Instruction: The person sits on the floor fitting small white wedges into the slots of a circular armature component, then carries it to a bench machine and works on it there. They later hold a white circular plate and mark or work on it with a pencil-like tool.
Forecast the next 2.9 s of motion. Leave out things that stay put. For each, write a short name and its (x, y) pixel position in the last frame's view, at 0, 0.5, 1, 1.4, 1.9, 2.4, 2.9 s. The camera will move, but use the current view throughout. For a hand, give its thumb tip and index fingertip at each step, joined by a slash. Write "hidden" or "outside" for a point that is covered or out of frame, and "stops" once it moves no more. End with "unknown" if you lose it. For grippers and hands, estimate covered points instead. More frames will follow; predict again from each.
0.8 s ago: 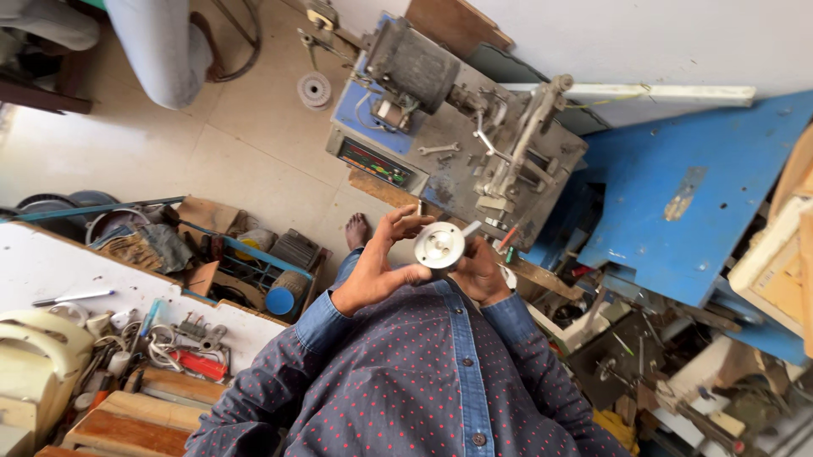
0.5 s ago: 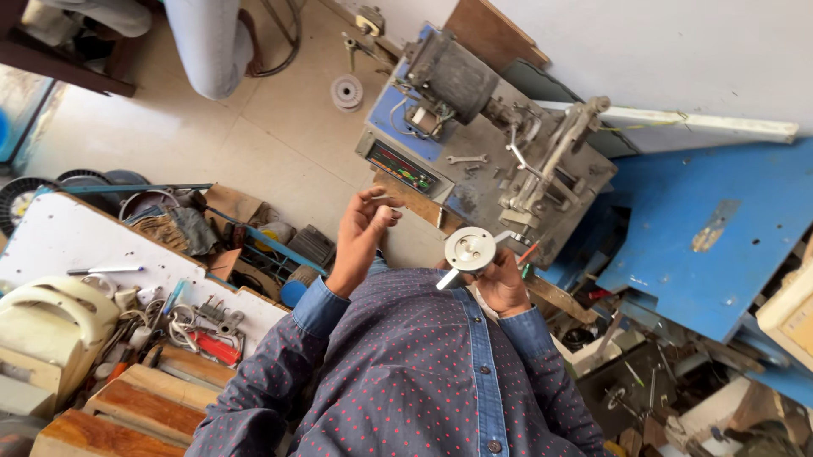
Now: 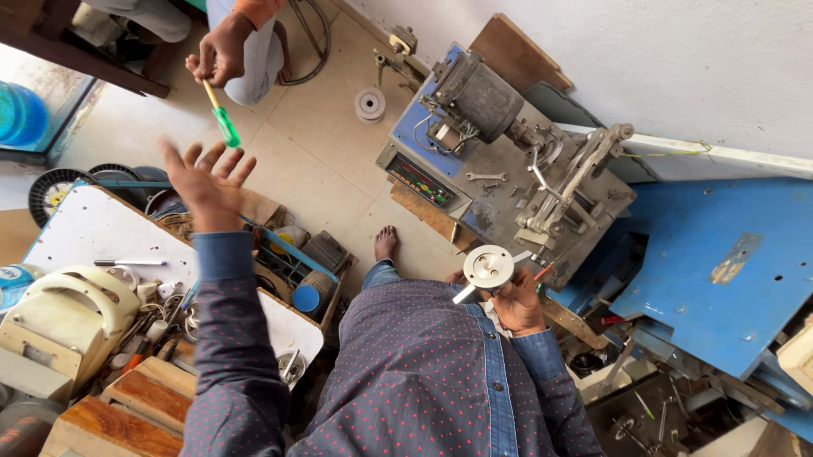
small motor with white circular plate: (489, 267) (498, 271) (529, 291) (528, 312) (520, 319) (518, 318) (522, 328)
green-handled screwdriver with yellow shaft: (220, 113) (260, 151) (432, 286) (471, 304) (481, 310) (479, 307) (493, 315)
left hand: (161, 140)/(197, 140) (259, 134)/(261, 127) (411, 307)/(429, 282) (436, 313)/(455, 294) (457, 310)/(467, 304) (455, 309)/(465, 301) (439, 322)/(478, 307)
right hand: (507, 280)/(488, 264) (514, 286)/(499, 264) (545, 308)/(535, 285) (544, 332)/(537, 298) (533, 338)/(533, 300) (529, 343)/(527, 305) (532, 353)/(530, 311)

